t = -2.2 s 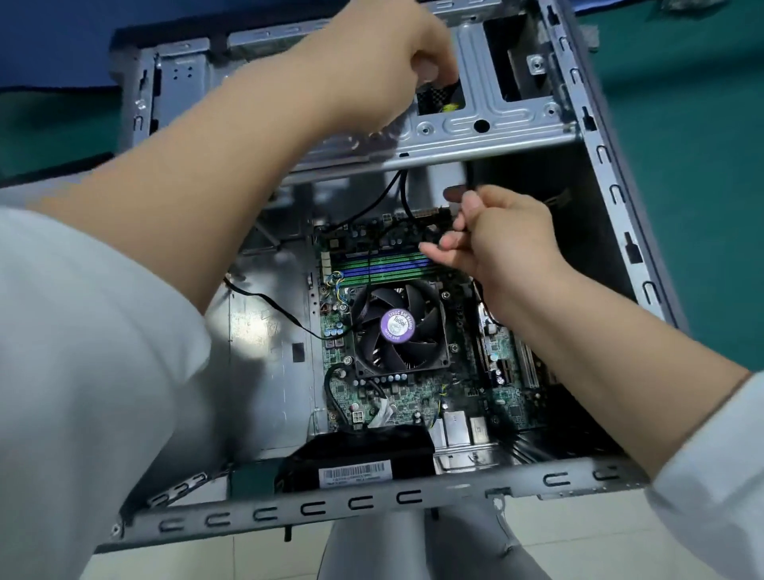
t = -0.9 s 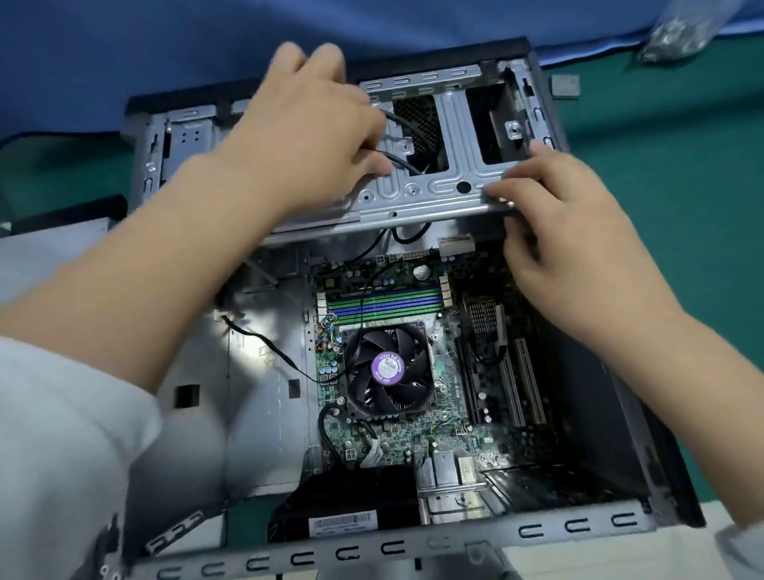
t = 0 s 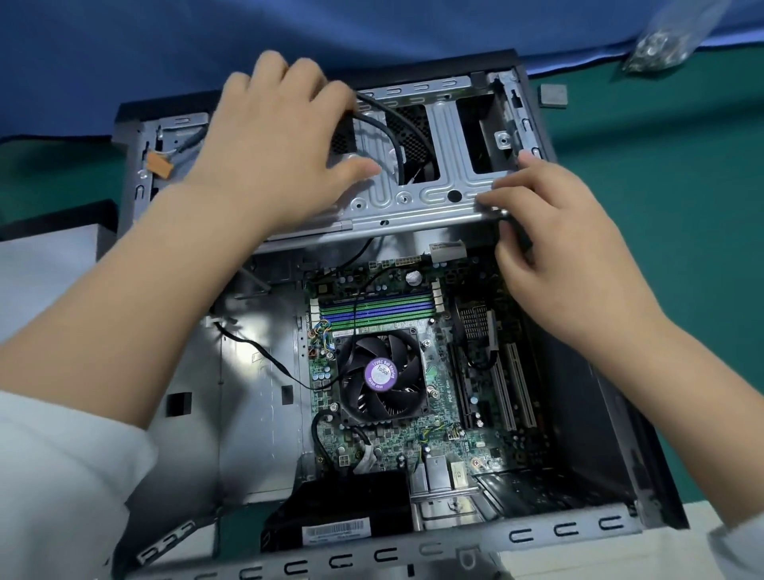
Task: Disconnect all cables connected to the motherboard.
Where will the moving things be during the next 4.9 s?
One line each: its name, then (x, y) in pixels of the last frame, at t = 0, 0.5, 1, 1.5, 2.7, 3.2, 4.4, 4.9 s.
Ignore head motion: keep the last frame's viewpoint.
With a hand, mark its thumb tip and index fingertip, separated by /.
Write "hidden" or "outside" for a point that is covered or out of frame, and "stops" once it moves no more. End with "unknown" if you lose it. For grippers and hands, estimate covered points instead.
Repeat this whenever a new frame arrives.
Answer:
black cable with yellow connector: (372, 122) (388, 146) (371, 124) stops
black cable with orange connector: (362, 98) (246, 127) (306, 97) stops
flat black cable with white connector: (460, 332) (460, 332) (460, 332) (473, 365) (459, 352) (465, 354) (454, 355) (457, 354)
left hand: (379, 155)/(346, 88) (396, 122)/(383, 117) (457, 263)/(472, 255) (484, 260)/(477, 262) (483, 251)/(480, 253) (481, 249)/(483, 249) (482, 251)/(473, 242) (480, 255)/(477, 242)
right hand: (510, 224)/(487, 201) (512, 224)/(485, 203) (542, 219)/(544, 163) (546, 208)/(542, 164) stops

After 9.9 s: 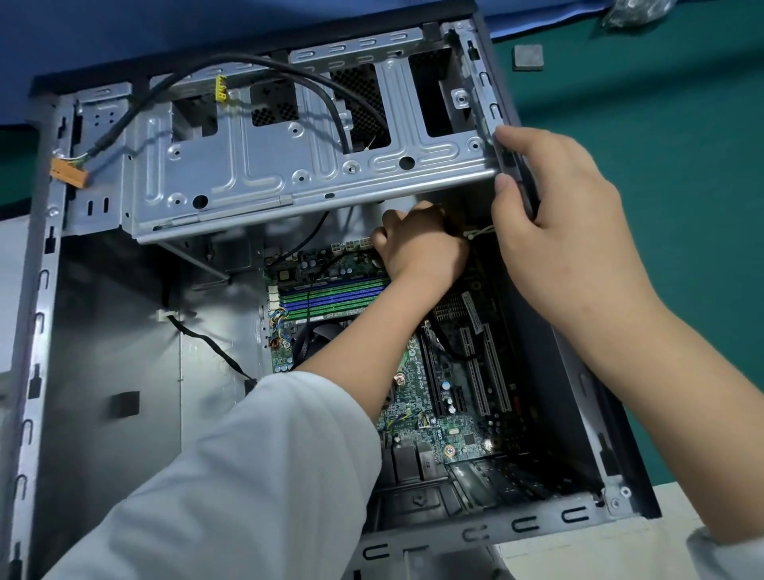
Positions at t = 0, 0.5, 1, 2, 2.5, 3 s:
flat black cable with white connector: (439, 335) (420, 325) (39, 289) outside outside outside
left hand: (450, 236)/(455, 228) (420, 264)/(409, 275) outside outside outside/(35, 259) (2, 300)/(81, 329)
right hand: (507, 178)/(497, 124) (469, 240)/(444, 195) (115, 329)/(102, 314) outside outside (129, 317)/(125, 310)

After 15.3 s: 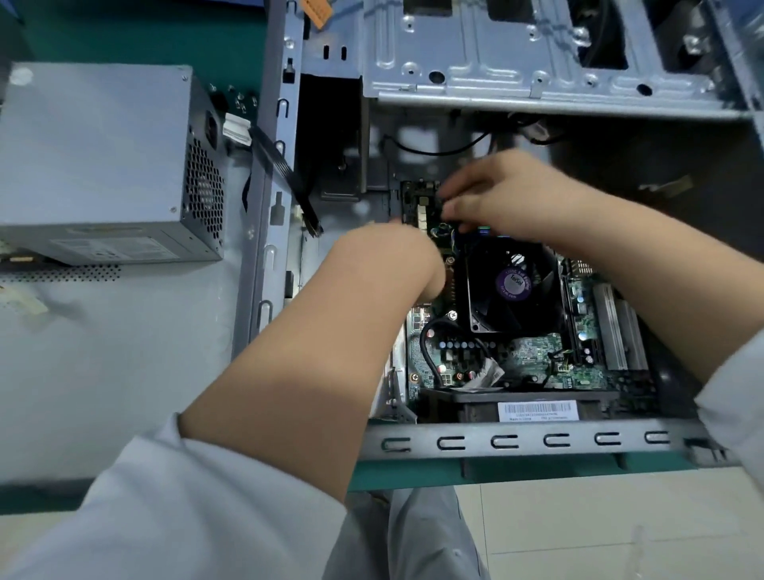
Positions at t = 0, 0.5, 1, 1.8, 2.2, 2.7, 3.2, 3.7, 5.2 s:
green RAM stick: (495, 234) (495, 234) (495, 234) (495, 234) (495, 234) (500, 220) (497, 218) (491, 211) (45, 52)
left hand: (419, 277)/(401, 243) (416, 212)/(407, 223) (419, 213)/(404, 213) (408, 217)/(405, 216) (404, 213)/(403, 211) (447, 210)/(442, 208) (444, 209)/(442, 205) (421, 211)/(407, 210) (66, 56)/(87, 64)
right hand: (445, 205)/(436, 199) (554, 198)/(529, 197) (578, 207)/(585, 223) (568, 212)/(553, 219) (572, 212)/(559, 219) (549, 213)/(550, 226) (559, 211)/(551, 233) (545, 191)/(536, 191) (356, 39)/(390, 61)

